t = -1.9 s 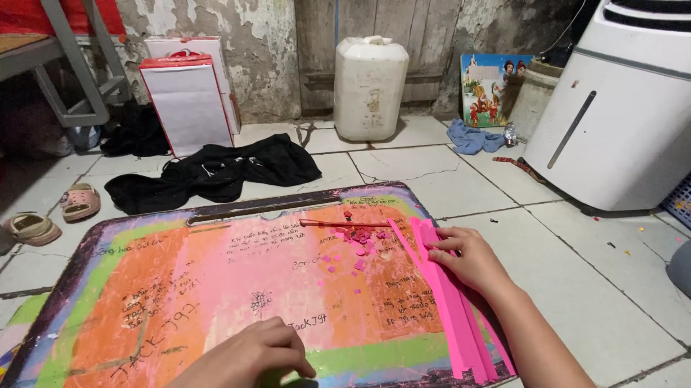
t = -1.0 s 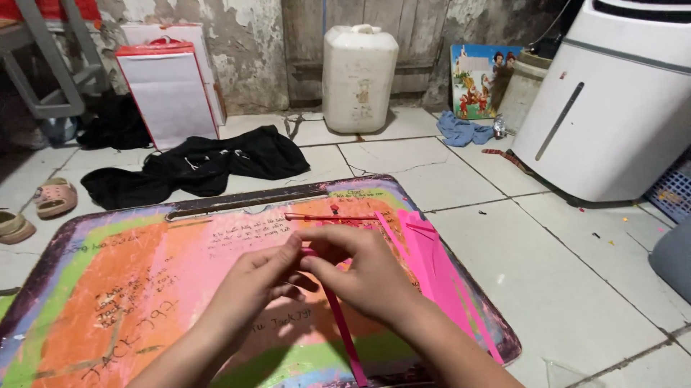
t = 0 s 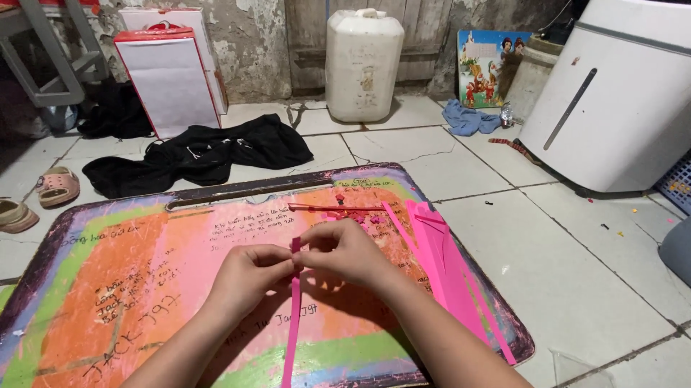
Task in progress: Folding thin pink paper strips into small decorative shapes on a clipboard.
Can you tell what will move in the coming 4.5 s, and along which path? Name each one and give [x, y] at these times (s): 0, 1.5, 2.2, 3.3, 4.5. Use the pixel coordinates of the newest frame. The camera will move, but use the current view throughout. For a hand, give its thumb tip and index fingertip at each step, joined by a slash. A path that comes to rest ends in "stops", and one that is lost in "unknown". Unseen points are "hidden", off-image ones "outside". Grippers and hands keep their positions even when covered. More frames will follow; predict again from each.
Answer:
thin pink paper strip: [295, 307] [297, 311] [279, 305] [299, 313] [318, 289]
left hand: [294, 263]/[292, 259] [295, 263]/[294, 251] [281, 259]/[285, 252] [293, 263]/[293, 243] [274, 246]/[281, 235]
right hand: [299, 266]/[294, 251] [301, 260]/[288, 240] [321, 209]/[302, 255] [303, 249]/[299, 256] [295, 267]/[292, 268]

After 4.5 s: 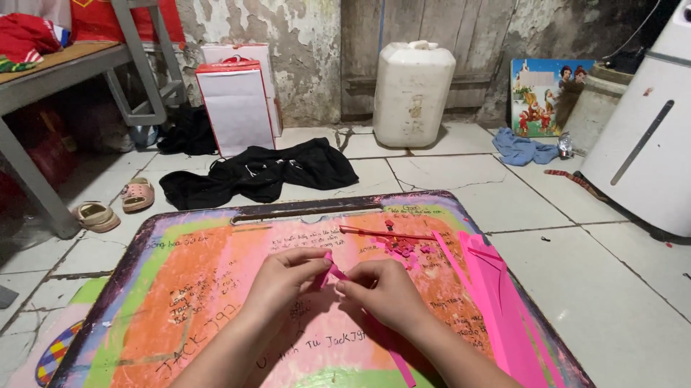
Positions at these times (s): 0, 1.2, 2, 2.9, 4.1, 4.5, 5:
thin pink paper strip: [365, 313] [346, 266] [337, 331] [327, 343] [323, 335] [333, 346] [357, 353]
left hand: [325, 265]/[332, 255] [343, 282]/[339, 259] [332, 265]/[329, 253] [341, 286]/[338, 279] [342, 293]/[343, 261] [335, 279]/[334, 275] [340, 290]/[338, 283]
right hand: [343, 288]/[340, 288] [345, 269]/[346, 246] [342, 269]/[337, 252] [350, 281]/[346, 280] [362, 260]/[357, 260] [350, 277]/[349, 278] [350, 280]/[347, 281]

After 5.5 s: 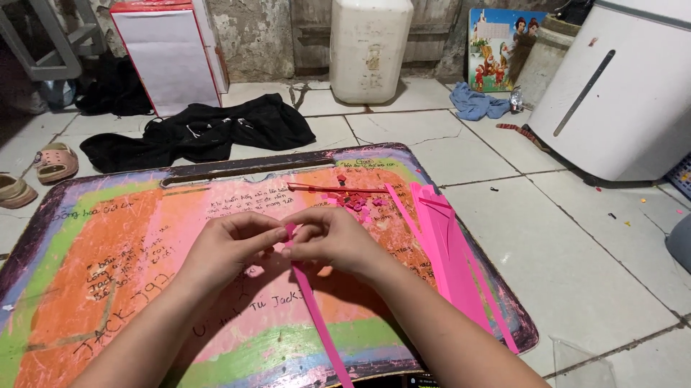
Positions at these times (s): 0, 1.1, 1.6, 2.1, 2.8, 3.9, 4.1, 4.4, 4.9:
left hand: [284, 240]/[281, 233] [291, 246]/[290, 242] [288, 247]/[286, 243] [281, 236]/[279, 229] [280, 243]/[281, 233] [280, 241]/[281, 229] [282, 243]/[281, 230] [290, 242]/[287, 236] [286, 249]/[286, 248]
right hand: [288, 256]/[286, 228] [298, 236]/[297, 235] [303, 233]/[299, 231] [294, 251]/[290, 223] [295, 254]/[290, 224] [289, 256]/[288, 225] [291, 255]/[286, 228] [292, 256]/[289, 235] [295, 241]/[295, 240]

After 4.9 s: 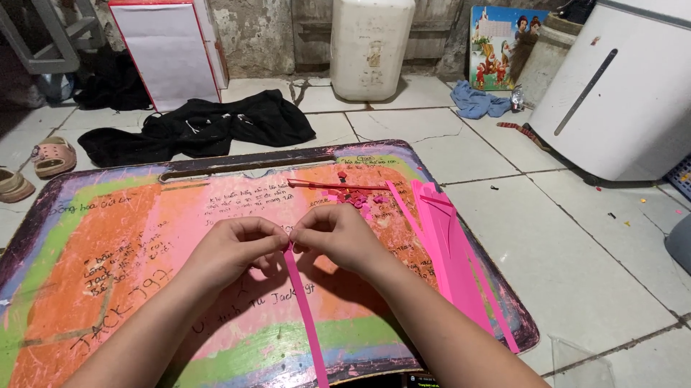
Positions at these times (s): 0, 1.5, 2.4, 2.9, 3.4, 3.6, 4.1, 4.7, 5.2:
thin pink paper strip: [304, 309] [307, 306] [305, 303] [320, 303] [309, 306] [310, 306] [313, 293] [303, 268] [295, 277]
left hand: [286, 245]/[286, 243] [286, 237]/[288, 232] [286, 227]/[289, 218] [288, 229]/[287, 219] [288, 235]/[286, 231] [286, 234]/[286, 232] [285, 234]/[283, 224] [279, 224]/[288, 228] [284, 233]/[290, 234]
right hand: [295, 237]/[295, 236] [296, 231]/[296, 233] [291, 245]/[288, 216] [298, 231]/[297, 230] [298, 230]/[296, 227] [299, 231]/[296, 229] [294, 245]/[293, 223] [294, 231]/[294, 236] [294, 228]/[296, 235]

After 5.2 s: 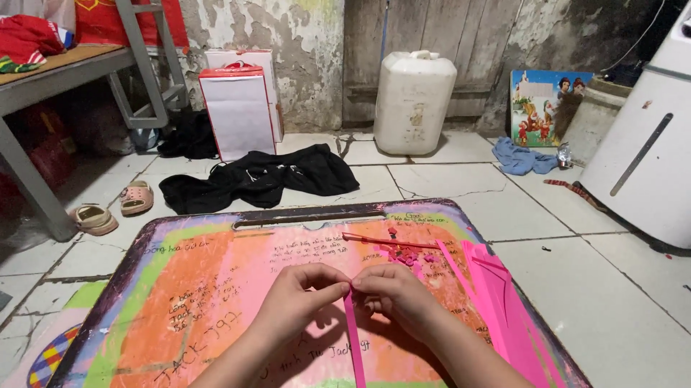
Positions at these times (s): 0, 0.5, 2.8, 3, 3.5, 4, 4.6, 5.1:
thin pink paper strip: [353, 334] [357, 329] hidden hidden hidden [398, 387] [336, 351] [316, 330]
left hand: [344, 289]/[349, 290] [334, 280]/[340, 279] unknown

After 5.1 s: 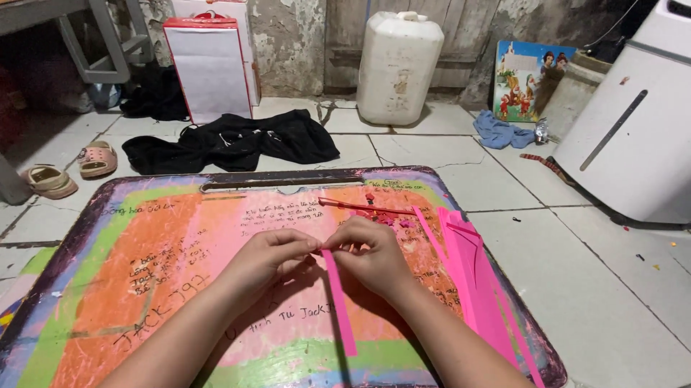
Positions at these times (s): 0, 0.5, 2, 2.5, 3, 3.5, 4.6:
thin pink paper strip: [339, 302] [375, 328] [364, 340] [390, 339] [393, 328] [385, 328] [380, 334]
left hand: [315, 246]/[317, 249] [344, 272]/[346, 265] [358, 282]/[356, 269] [362, 293]/[363, 280] [359, 292]/[359, 279] [358, 284]/[358, 272] [356, 282]/[358, 276]
right hand: [335, 252]/[324, 245] [360, 279]/[357, 285] [370, 285]/[363, 280] [369, 288]/[368, 289] [366, 286]/[367, 288] [367, 298]/[366, 295] [372, 289]/[367, 286]

